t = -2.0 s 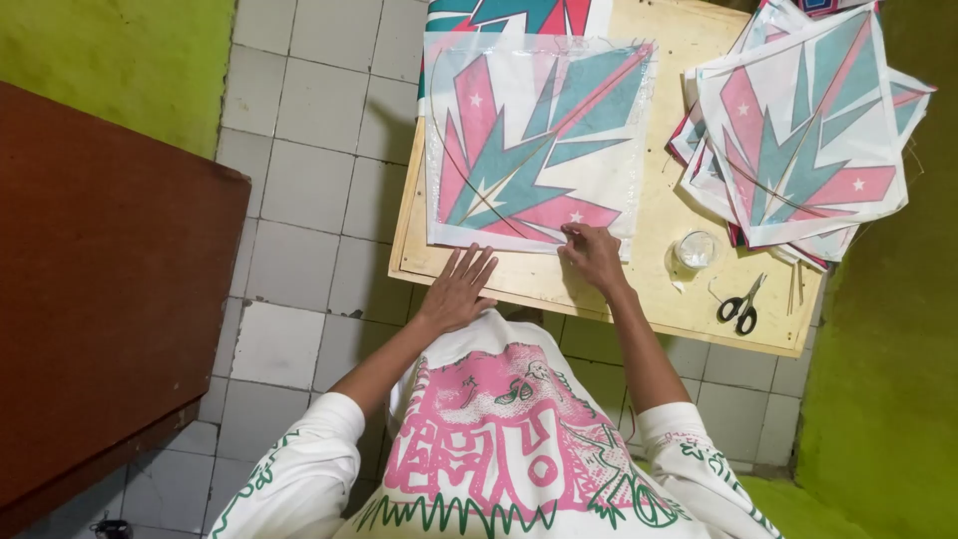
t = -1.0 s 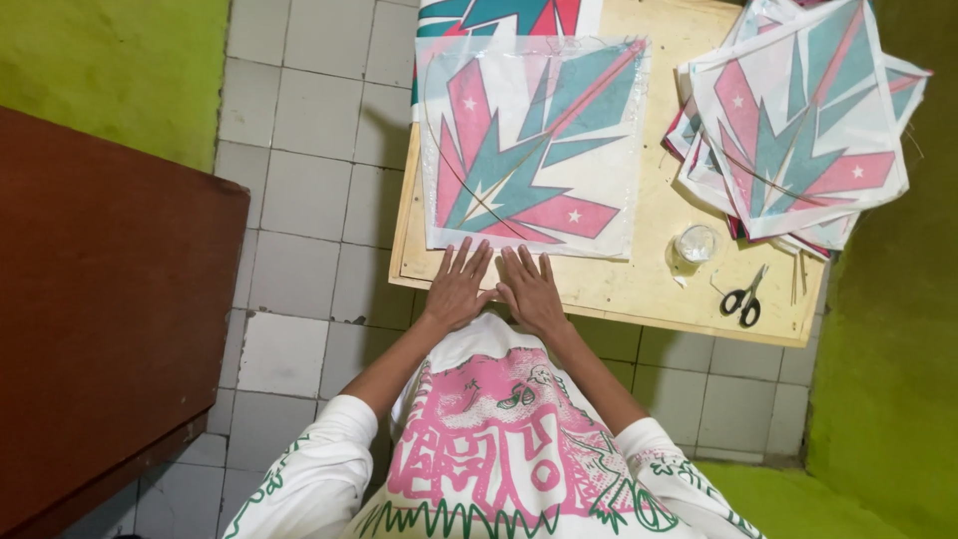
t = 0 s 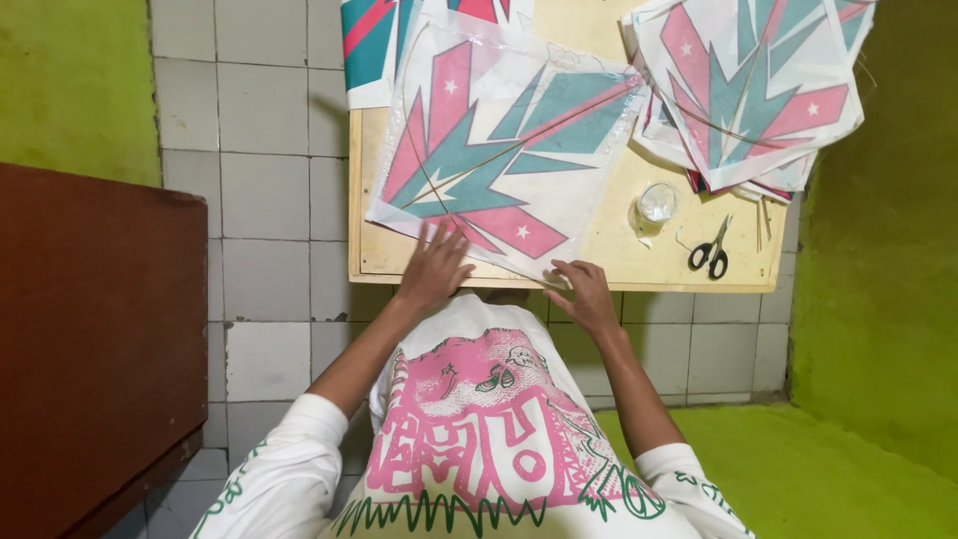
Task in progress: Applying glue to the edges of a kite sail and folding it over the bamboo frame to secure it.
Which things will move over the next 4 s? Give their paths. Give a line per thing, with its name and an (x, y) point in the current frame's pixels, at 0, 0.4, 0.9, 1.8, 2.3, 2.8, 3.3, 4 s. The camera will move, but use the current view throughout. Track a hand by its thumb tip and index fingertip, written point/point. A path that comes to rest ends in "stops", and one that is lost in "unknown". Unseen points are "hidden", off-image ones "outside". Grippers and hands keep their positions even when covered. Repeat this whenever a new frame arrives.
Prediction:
left hand: (478, 267)/(473, 239) (526, 275)/(526, 256) (539, 279)/(531, 270) (545, 270)/(533, 260) (523, 261)/(522, 252) (503, 257)/(505, 247) (507, 255)/(507, 245) (520, 281)/(532, 261)
right hand: (547, 291)/(551, 261) (559, 282)/(565, 256) (566, 284)/(572, 261) (569, 277)/(580, 258) (570, 282)/(576, 267) (528, 291)/(545, 268) (539, 290)/(570, 264) (551, 276)/(586, 251)

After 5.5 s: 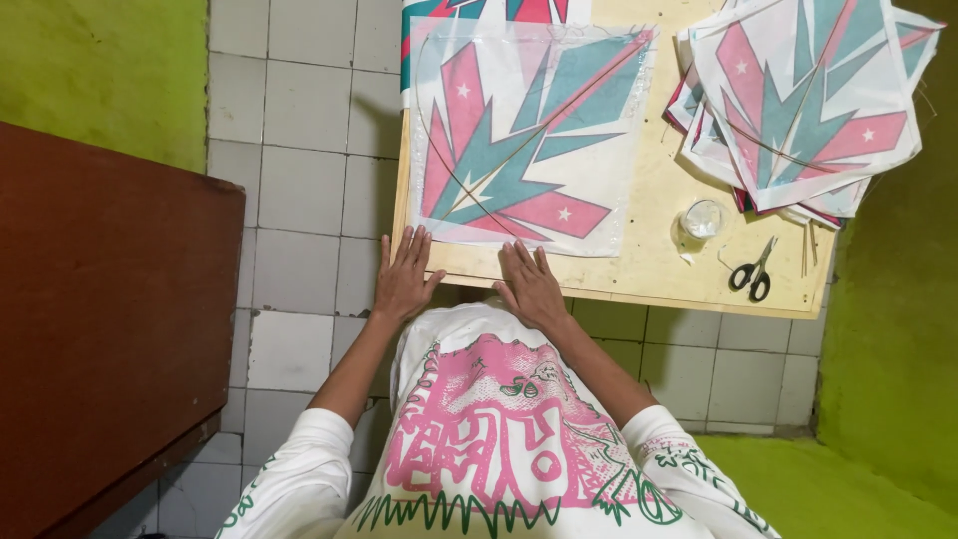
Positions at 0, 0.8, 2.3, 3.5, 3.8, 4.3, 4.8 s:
pink and teal kite with bamboo frame: (524, 138) (530, 141) (524, 163) (499, 155) (510, 149) (526, 141) (529, 144)
left hand: (447, 272)/(431, 234) (474, 271)/(458, 231) (516, 278)/(512, 276) (427, 259)/(421, 259) (417, 254)/(413, 253) (412, 241)/(411, 238) (427, 216)/(424, 222)
right hand: (491, 284)/(502, 248) (531, 284)/(547, 248) (647, 255)/(672, 228) (581, 164)/(589, 142) (587, 171)/(599, 153) (587, 195)/(599, 177) (589, 196)/(601, 180)

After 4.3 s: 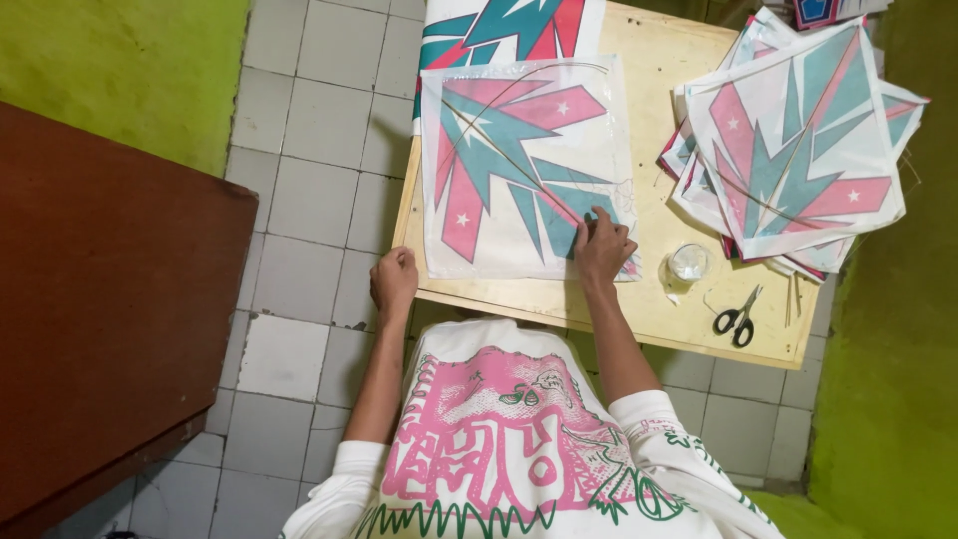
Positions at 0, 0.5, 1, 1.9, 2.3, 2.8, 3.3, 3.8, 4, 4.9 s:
pink and teal kite with bamboo frame: (527, 169) (530, 172) (530, 170) (525, 169) (532, 170) (549, 166) stops
small clear glue jar: (687, 265) (687, 265) (687, 265) (687, 265) (690, 263) (572, 233) (544, 227) (541, 225) (543, 223) (534, 227)
left hand: (410, 254)/(410, 252) (427, 233)/(424, 238) (423, 258)/(417, 250) (428, 276)/(431, 271) (435, 275)/(440, 263) (453, 273)/(458, 264) (454, 275)/(457, 255) (452, 278)/(455, 247) (452, 278)/(455, 248) (450, 256)/(442, 229)
right hand: (582, 225)/(594, 208) (583, 226)/(596, 212) (584, 228)/(592, 213) (517, 265)/(529, 245) (665, 268)/(690, 266) (556, 253)/(568, 236) (529, 246)/(546, 238) (525, 245)/(542, 232) (527, 241)/(544, 234) (452, 305)/(458, 271)

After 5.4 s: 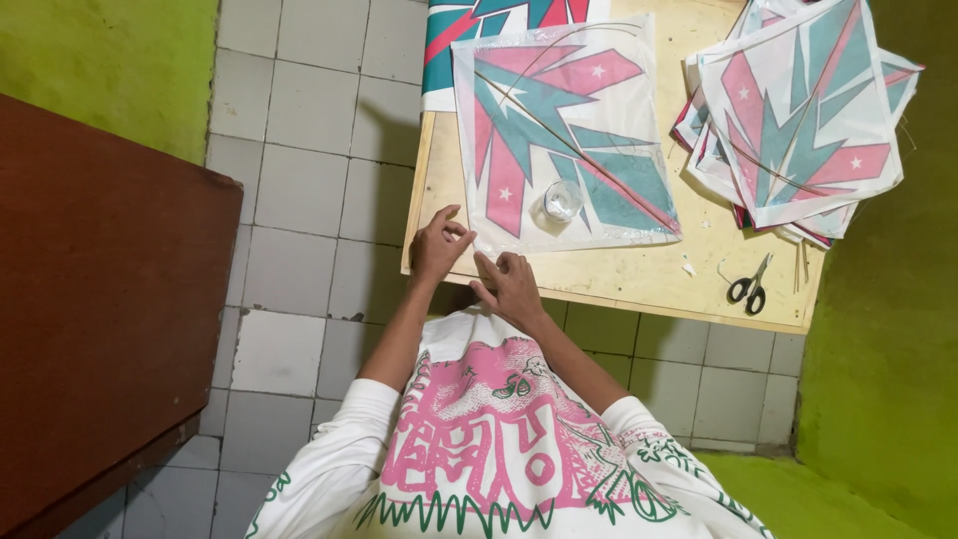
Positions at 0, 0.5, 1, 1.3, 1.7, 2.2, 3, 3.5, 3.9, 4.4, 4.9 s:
pink and teal kite with bamboo frame: (564, 138) (564, 140) (565, 137) (571, 134) (568, 139) (571, 136) (537, 148) stops
left hand: (471, 236)/(458, 209) (471, 238)/(459, 210) (472, 238)/(461, 212) (476, 233)/(464, 208) (467, 219)/(465, 212) (476, 219)/(463, 219) (439, 213)/(429, 214) stops
right hand: (473, 284)/(477, 255) (473, 284)/(478, 256) (476, 283)/(481, 257) (480, 282)/(481, 250) (568, 262)/(574, 244) (623, 249)/(628, 243) (651, 169)/(671, 162) (644, 160)/(664, 160) (644, 155)/(664, 145) (643, 158)/(664, 140) (654, 154)/(660, 138)

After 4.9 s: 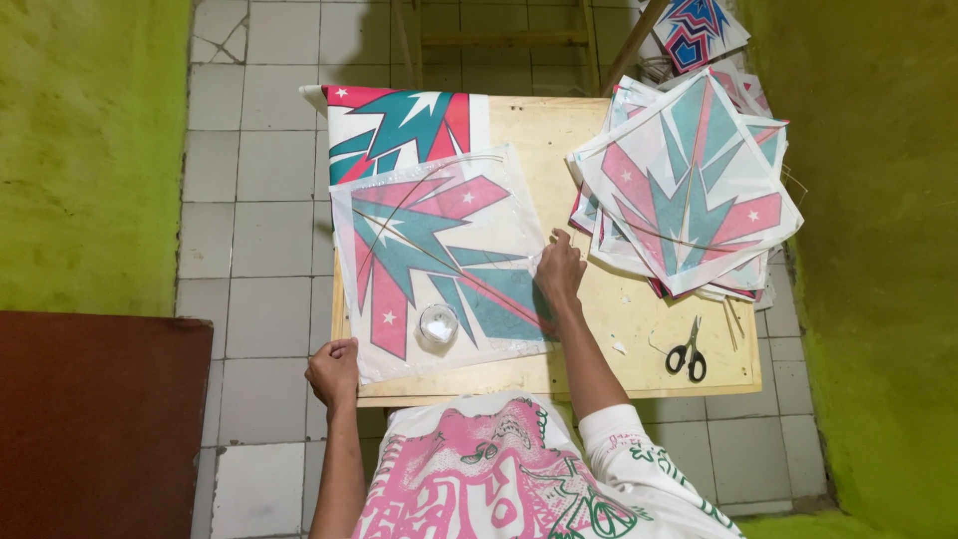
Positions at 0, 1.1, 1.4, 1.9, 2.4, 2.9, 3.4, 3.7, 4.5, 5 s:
pink and teal kite with bamboo frame: (437, 266) (471, 235) stops
small clear glue jar: (437, 326) (477, 296) (556, 324) (588, 354) stops
left hand: (355, 346)/(351, 346) (397, 344)/(389, 329) (400, 356)/(391, 342) (393, 346)/(382, 337) (386, 340)/(379, 337) (384, 343)/(378, 339) (392, 339)/(385, 334) (392, 337)/(386, 332) (407, 334)/(393, 330) (407, 329)/(388, 321)
right hand: (552, 248)/(556, 232) (472, 312)/(480, 256) (544, 329)/(587, 284) (569, 349)/(617, 321) (422, 334)/(418, 316) (406, 336)/(403, 311) (409, 328)/(410, 303) (407, 327)/(411, 305) (425, 331)/(419, 311) (445, 335)/(430, 314)

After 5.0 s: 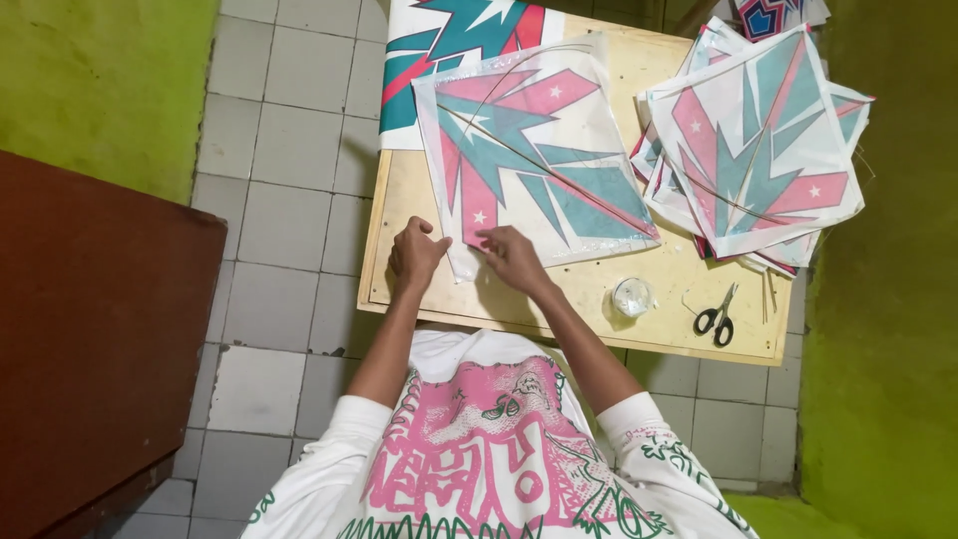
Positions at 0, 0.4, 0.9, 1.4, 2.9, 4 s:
left hand: (449, 244)/(430, 232) (440, 232)/(423, 228) (440, 235)/(424, 229) (446, 236)/(432, 225) (431, 250)/(421, 248) (438, 279)/(438, 274)
right hand: (485, 256)/(474, 232) (472, 271)/(450, 245) (471, 259)/(448, 243) (555, 185)/(557, 169) (461, 282)/(441, 254) (457, 278)/(446, 260)

